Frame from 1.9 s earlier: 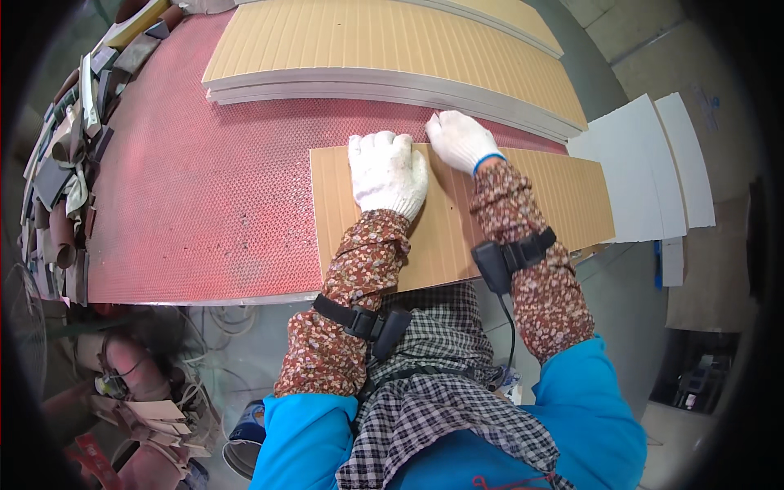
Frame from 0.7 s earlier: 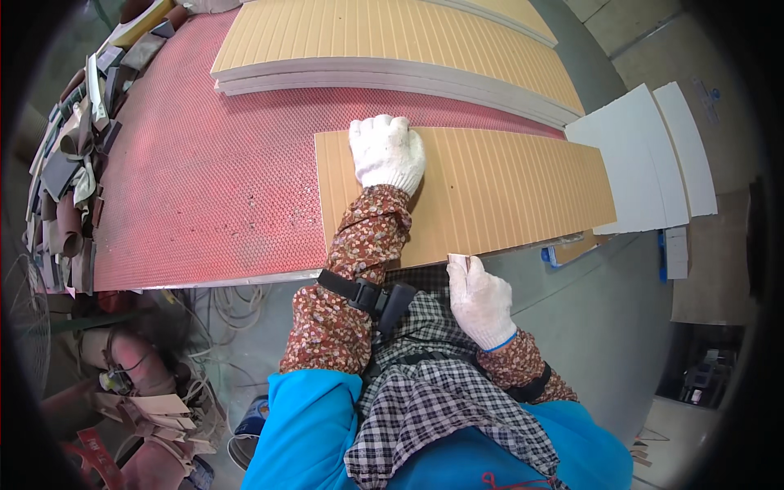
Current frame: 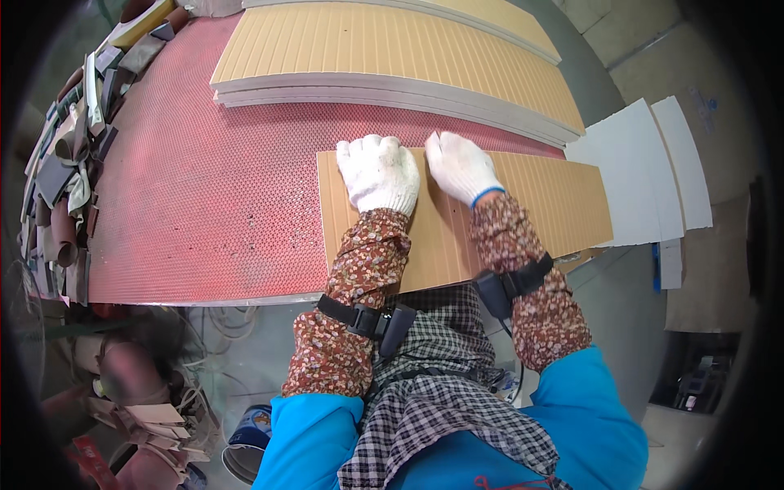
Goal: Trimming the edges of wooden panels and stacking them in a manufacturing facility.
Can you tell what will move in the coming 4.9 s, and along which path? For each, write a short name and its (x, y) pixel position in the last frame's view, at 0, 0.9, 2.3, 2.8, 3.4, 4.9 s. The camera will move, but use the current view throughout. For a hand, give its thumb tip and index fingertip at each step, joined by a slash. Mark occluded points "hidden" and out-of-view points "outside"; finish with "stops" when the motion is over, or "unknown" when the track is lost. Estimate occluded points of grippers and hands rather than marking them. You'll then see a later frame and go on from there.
tan grooved wooden panel: (472, 214) (478, 214) (507, 199) (517, 210) (521, 213) (520, 217)
small folded sandpaper piece: (436, 135) (456, 262) (458, 250) (487, 252) (484, 253) (489, 270)
left hand: (401, 149)/(394, 146) (401, 146)/(395, 146) (367, 241)/(349, 211) (393, 209)/(375, 175) (403, 220)/(386, 182) (409, 216)/(390, 178)
right hand: (433, 152)/(437, 152) (452, 273)/(456, 264) (452, 258)/(460, 265) (483, 261)/(487, 267) (479, 261)/(487, 264) (482, 280)/(489, 280)

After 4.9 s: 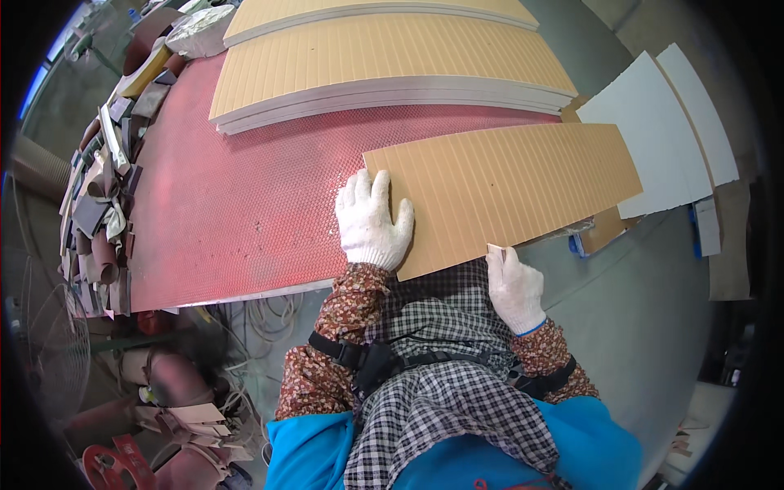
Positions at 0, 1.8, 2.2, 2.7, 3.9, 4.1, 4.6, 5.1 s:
small folded sandpaper piece: (495, 249) (485, 227) (487, 250) (472, 230) (477, 238) (482, 258) (468, 244) (431, 120)
right hand: (488, 259)/(497, 259) (477, 235)/(487, 232) (482, 258)/(495, 262) (473, 242)/(476, 241) (472, 251)/(479, 245) (475, 266)/(485, 267) (465, 257)/(472, 252) (430, 131)/(436, 131)

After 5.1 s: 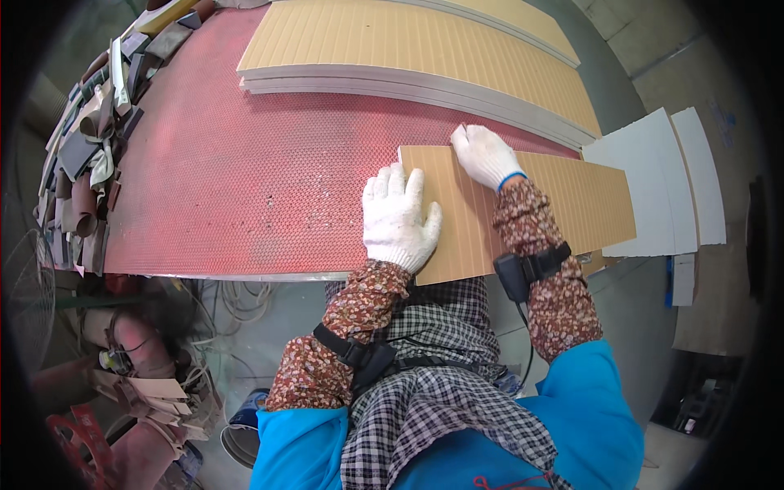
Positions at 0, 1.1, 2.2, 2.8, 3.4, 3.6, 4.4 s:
small folded sandpaper piece: (462, 129) (478, 271) (448, 118) (467, 220) (465, 276) (464, 270) (438, 120)
right hand: (460, 139)/(463, 140) (470, 280)/(476, 274) (446, 124)/(451, 129) (463, 235)/(468, 228) (457, 285)/(466, 281) (459, 281)/(465, 274) (438, 132)/(442, 130)

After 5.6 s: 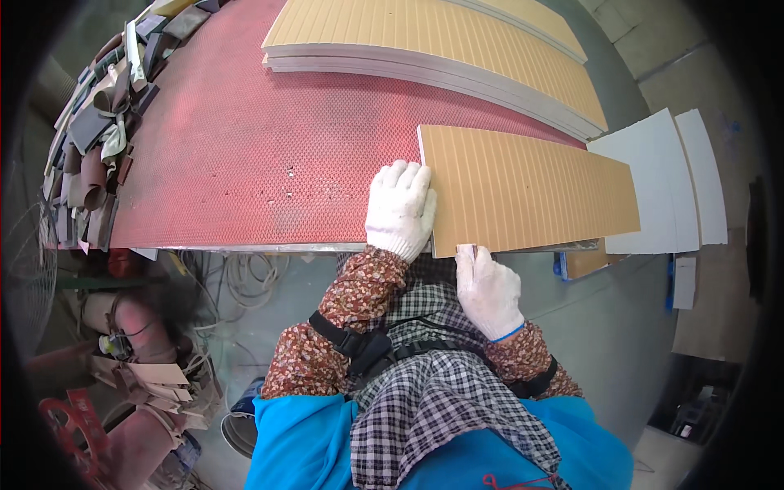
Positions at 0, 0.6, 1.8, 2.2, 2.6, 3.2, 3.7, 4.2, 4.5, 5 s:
tan grooved wooden panel: (537, 191) (546, 185) hidden (535, 186) (546, 187) (538, 191) (548, 191) (563, 202) (563, 204) (541, 195)
small folded sandpaper piece: (467, 249) (443, 108) (460, 254) (457, 211) (442, 114) (443, 132) (460, 251) (459, 240) (432, 236) (336, 276)
right hand: (463, 260)/(466, 249) (443, 119)/(448, 120) (455, 267)/(458, 249) (454, 225)/(457, 219) (440, 126)/(443, 125) (441, 146)/(448, 147) (455, 264)/(461, 252) (451, 250)/(462, 251) (427, 251)/(442, 242) (452, 206)/(462, 197)

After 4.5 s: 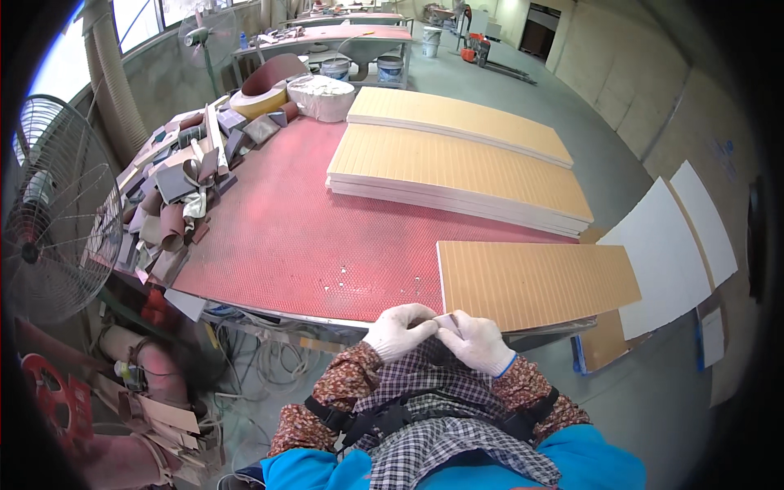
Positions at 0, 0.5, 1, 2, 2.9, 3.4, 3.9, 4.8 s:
tan grooved wooden panel: (549, 283) (531, 280) (543, 282) (545, 279) (545, 282) (557, 278) (551, 288) (536, 296)
small folded sandpaper piece: (446, 321) (365, 357) hidden hidden hidden hidden hidden hidden
left hand: (434, 325)/(433, 318) (356, 354)/(351, 358) (357, 307)/(359, 321) (344, 316)/(347, 318) (356, 341)/(362, 336) (455, 314)/(445, 289) (433, 298)/(417, 275) (421, 298)/(393, 296)
right hand: (441, 332)/(454, 326) (462, 298)/(470, 291) (479, 289)/(485, 286) (484, 282)/(488, 280) (463, 286)/(469, 284) (527, 302)/(533, 295) (586, 289)/(589, 290) (612, 290)/(615, 302)

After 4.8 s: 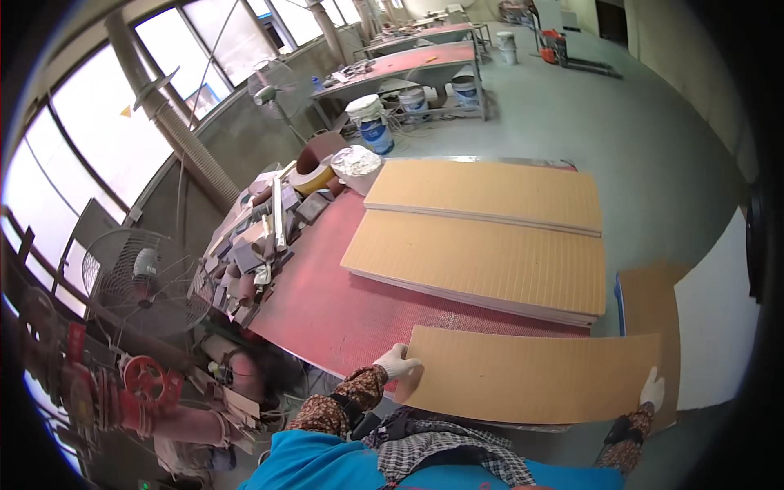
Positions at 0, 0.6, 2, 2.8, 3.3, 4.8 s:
tan grooved wooden panel: (539, 377) (518, 379) (482, 277) (478, 272) (474, 284) (492, 318)
stack of tan grooved panels: (472, 263) (472, 263) hidden hidden (465, 311) (504, 273)
left hand: (421, 362)/(407, 354) (401, 353)/(391, 354) (362, 254)/(358, 261) (363, 241)/(350, 260) (359, 258)/(348, 276) (347, 277)/(350, 293)
right hand: (655, 369)/(660, 380) (643, 383)/(641, 400) (629, 291)/(630, 309) (627, 274)/(624, 294) (630, 273)/(625, 290) (621, 310)/(621, 337)

